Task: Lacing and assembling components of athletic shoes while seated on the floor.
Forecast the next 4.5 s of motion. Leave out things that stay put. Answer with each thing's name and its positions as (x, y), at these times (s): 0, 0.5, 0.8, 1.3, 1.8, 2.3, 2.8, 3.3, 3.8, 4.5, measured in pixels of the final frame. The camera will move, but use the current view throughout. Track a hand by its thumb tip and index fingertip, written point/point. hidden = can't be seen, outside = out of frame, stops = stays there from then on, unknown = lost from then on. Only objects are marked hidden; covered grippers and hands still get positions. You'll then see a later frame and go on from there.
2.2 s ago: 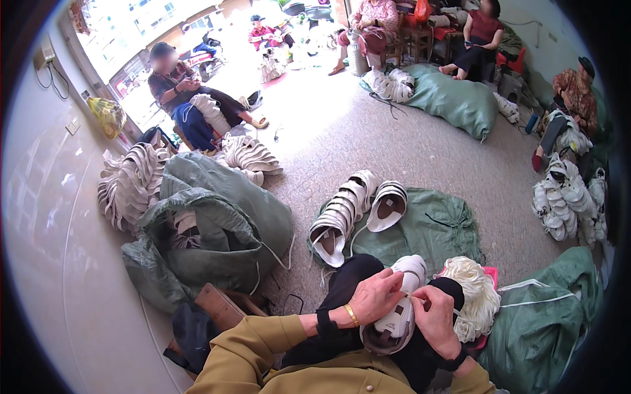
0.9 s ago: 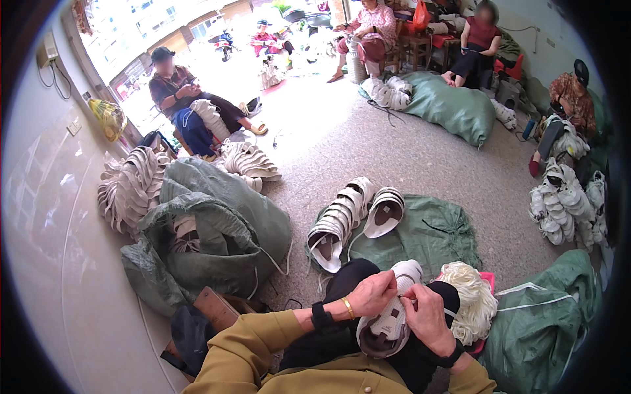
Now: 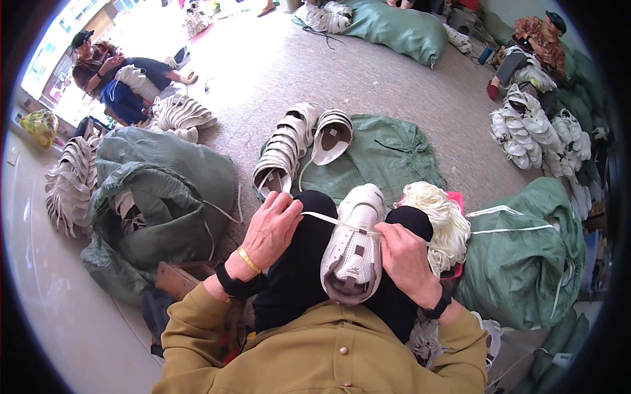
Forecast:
flat white shoelace: (343, 225) (350, 227) (353, 228) (352, 227) (355, 228) (358, 232) stops
left hand: (300, 219)/(296, 213) (279, 209)/(279, 208) (284, 209)/(284, 208) (209, 179)/(206, 177) (204, 205)/(196, 199) (194, 218)/(188, 216) (141, 171)/(137, 173) (121, 156)/(119, 160) (118, 154)/(116, 157) (140, 137)/(136, 138)
right hand: (384, 239)/(380, 227) (399, 241)/(399, 231) (407, 237)/(406, 227) (451, 246)/(450, 238) (458, 259)/(457, 254) (475, 257)/(476, 253) (499, 262)/(498, 256) (539, 267)/(538, 260) (546, 270)/(546, 263) (528, 251)/(525, 258)

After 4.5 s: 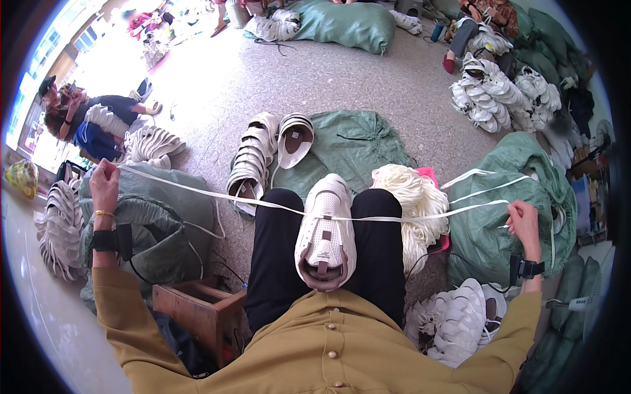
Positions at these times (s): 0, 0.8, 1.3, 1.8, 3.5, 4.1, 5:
left hand: (116, 169)/(112, 171) (101, 184)/(99, 187) (102, 176)/(103, 177) unknown
right hand: (510, 206)/(509, 214) (525, 223)/(522, 226) (509, 207)/(504, 204) (500, 227)/(497, 220) (399, 243)/(394, 246) (346, 212)/(342, 207) (339, 218)/(341, 214)

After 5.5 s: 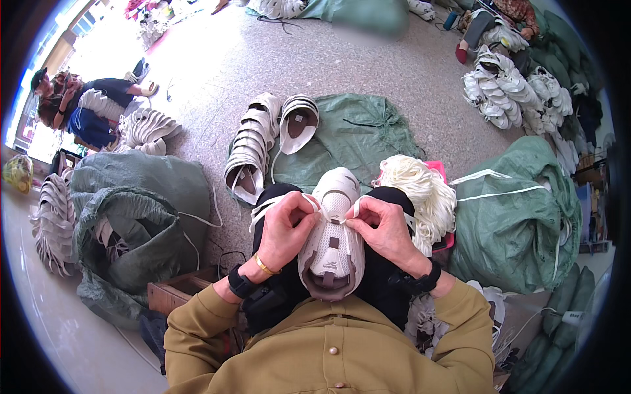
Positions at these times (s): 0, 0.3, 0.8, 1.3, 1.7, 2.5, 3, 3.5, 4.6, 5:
flat white shoelace: (332, 221) (334, 221) (334, 220) (337, 220) (339, 223) (341, 224) (342, 225) (344, 227) (356, 214) (358, 212)
left hand: (317, 215)/(312, 215) (323, 219)/(316, 217) (321, 218)/(313, 215) (336, 229)/(317, 215) (338, 235)/(323, 211) (341, 231)/(326, 207) (339, 230)/(325, 206) (344, 235)/(325, 214) (322, 240)/(319, 221) (320, 237)/(317, 221)
right hand: (348, 221)/(349, 217) (347, 220)/(349, 215) (347, 220)/(354, 216) (345, 244)/(354, 220) (359, 231)/(357, 219) (360, 230)/(355, 221) (361, 229)/(360, 223) (359, 228)/(358, 224) (338, 249)/(341, 243) (332, 236)/(334, 231)

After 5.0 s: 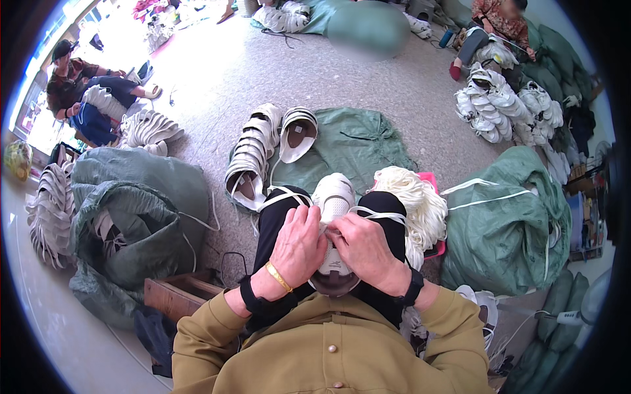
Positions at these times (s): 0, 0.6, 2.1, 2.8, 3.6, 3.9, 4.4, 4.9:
white athletic shoe upper: (333, 236) (332, 236) (336, 238) (346, 255) (346, 255) (346, 255) (337, 245) (338, 243)
flat white shoelace: (355, 212) (352, 212) (357, 238) (381, 216) (376, 194) (369, 205) (357, 227) (367, 191)
left hand: (320, 235)/(318, 219) (318, 236)/(322, 223) (319, 229)/(318, 222) (365, 213)/(360, 210) (368, 199)/(366, 204) (360, 210)/(353, 200) (341, 234)/(335, 214) (343, 227)/(334, 210)
right hand: (331, 234)/(333, 229) (329, 231)/(334, 228) (381, 251)/(390, 249) (392, 212)/(391, 193) (378, 195)/(373, 179) (385, 176)/(381, 184) (355, 182)/(360, 188) outside/(387, 22)

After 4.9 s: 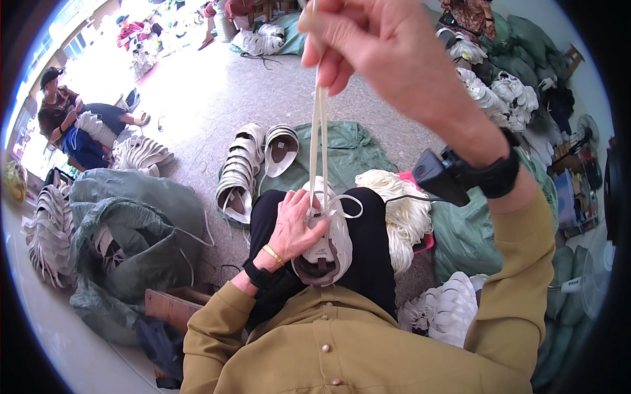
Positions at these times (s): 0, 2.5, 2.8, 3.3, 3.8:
flat white shoelace: (319, 153) (353, 176) (343, 204) (307, 221) (321, 222)
left hand: (326, 222)/(317, 208) (323, 216)/(312, 211) (287, 215)/(277, 216) (199, 215)/(189, 216) (292, 225)/(287, 215)

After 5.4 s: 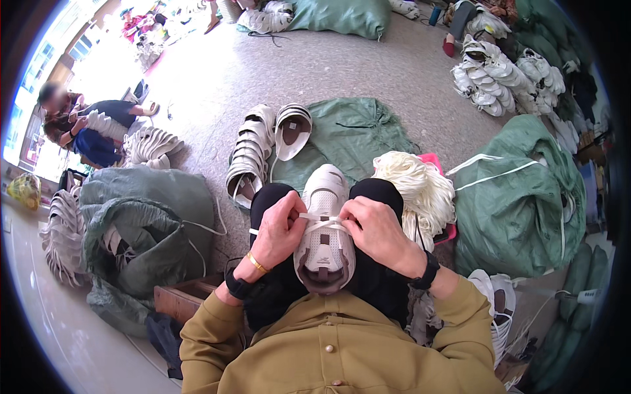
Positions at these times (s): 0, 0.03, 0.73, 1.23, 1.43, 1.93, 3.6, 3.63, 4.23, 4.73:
left hand: (303, 217)/(300, 212) (303, 218)/(300, 213) (303, 212)/(301, 208) (303, 212)/(300, 209) (303, 212)/(301, 208) (311, 217)/(305, 214) (283, 255)/(274, 248) (285, 255)/(276, 248) (260, 236)/(253, 233) (205, 229)/(200, 227)
right hand: (345, 219)/(348, 217) (345, 219)/(347, 216) (338, 201)/(340, 196) (343, 226)/(340, 206) (343, 226)/(341, 209) (389, 233)/(386, 228) (340, 227)/(343, 219) (340, 229)/(344, 221) (372, 225)/(374, 221) (471, 218)/(470, 214)

